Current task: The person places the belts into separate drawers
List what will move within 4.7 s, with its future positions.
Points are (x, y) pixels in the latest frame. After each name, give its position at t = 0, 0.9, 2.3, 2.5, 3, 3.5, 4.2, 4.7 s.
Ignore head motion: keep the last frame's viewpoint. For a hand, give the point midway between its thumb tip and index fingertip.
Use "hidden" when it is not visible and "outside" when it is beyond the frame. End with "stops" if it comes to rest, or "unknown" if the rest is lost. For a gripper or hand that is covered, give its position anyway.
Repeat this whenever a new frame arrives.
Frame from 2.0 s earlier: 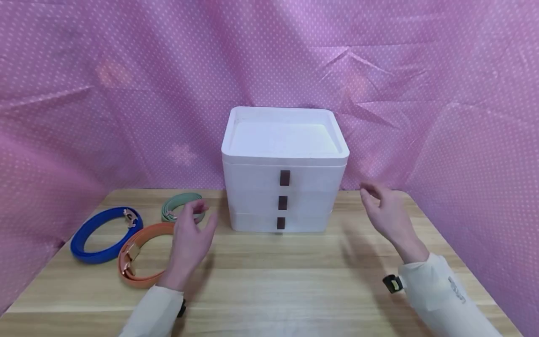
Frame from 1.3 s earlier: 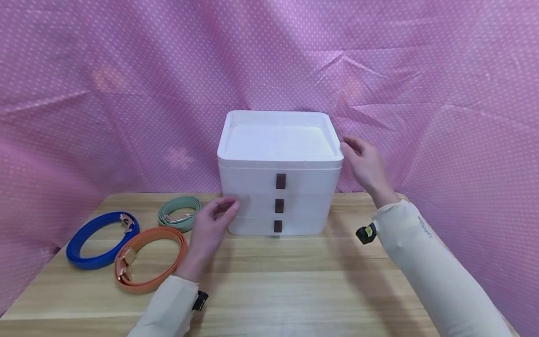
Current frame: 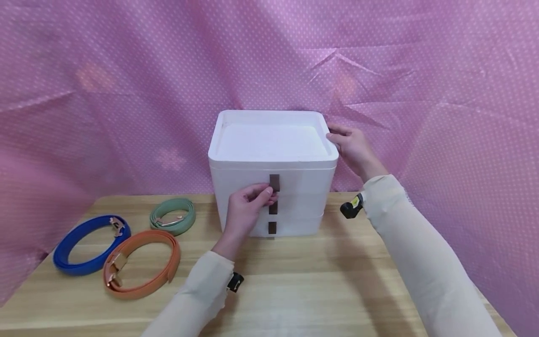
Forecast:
white plastic drawer with brown pull tab: (275, 182) (275, 182) (276, 188) (275, 188) (276, 190) stops
left hand: (268, 188) (275, 183) (276, 196) (277, 198) (277, 200) (278, 202) (277, 207) (277, 209)

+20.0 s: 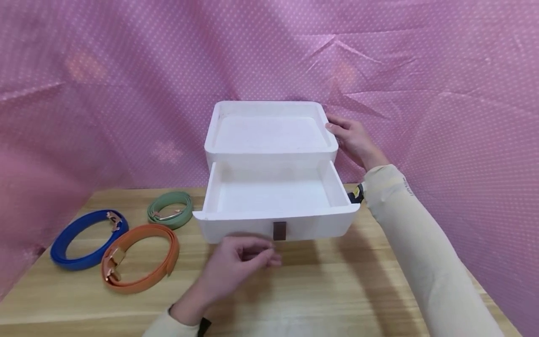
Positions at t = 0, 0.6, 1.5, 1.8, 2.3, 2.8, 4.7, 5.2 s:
coiled orange belt: (140, 257) (140, 257) (141, 255) (142, 255) (143, 252) (150, 244) (142, 193) (187, 188)
left hand: (272, 252) (181, 252) (167, 271) (165, 273) (162, 268) (151, 261) (124, 219) (139, 222)

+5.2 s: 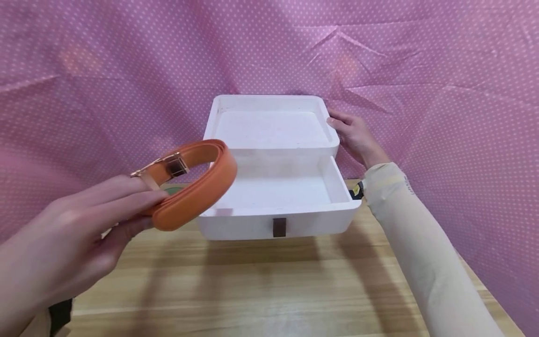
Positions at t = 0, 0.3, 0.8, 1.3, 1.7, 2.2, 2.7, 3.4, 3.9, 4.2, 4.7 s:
coiled orange belt: (186, 184) (201, 183) (252, 180) (266, 183) stops

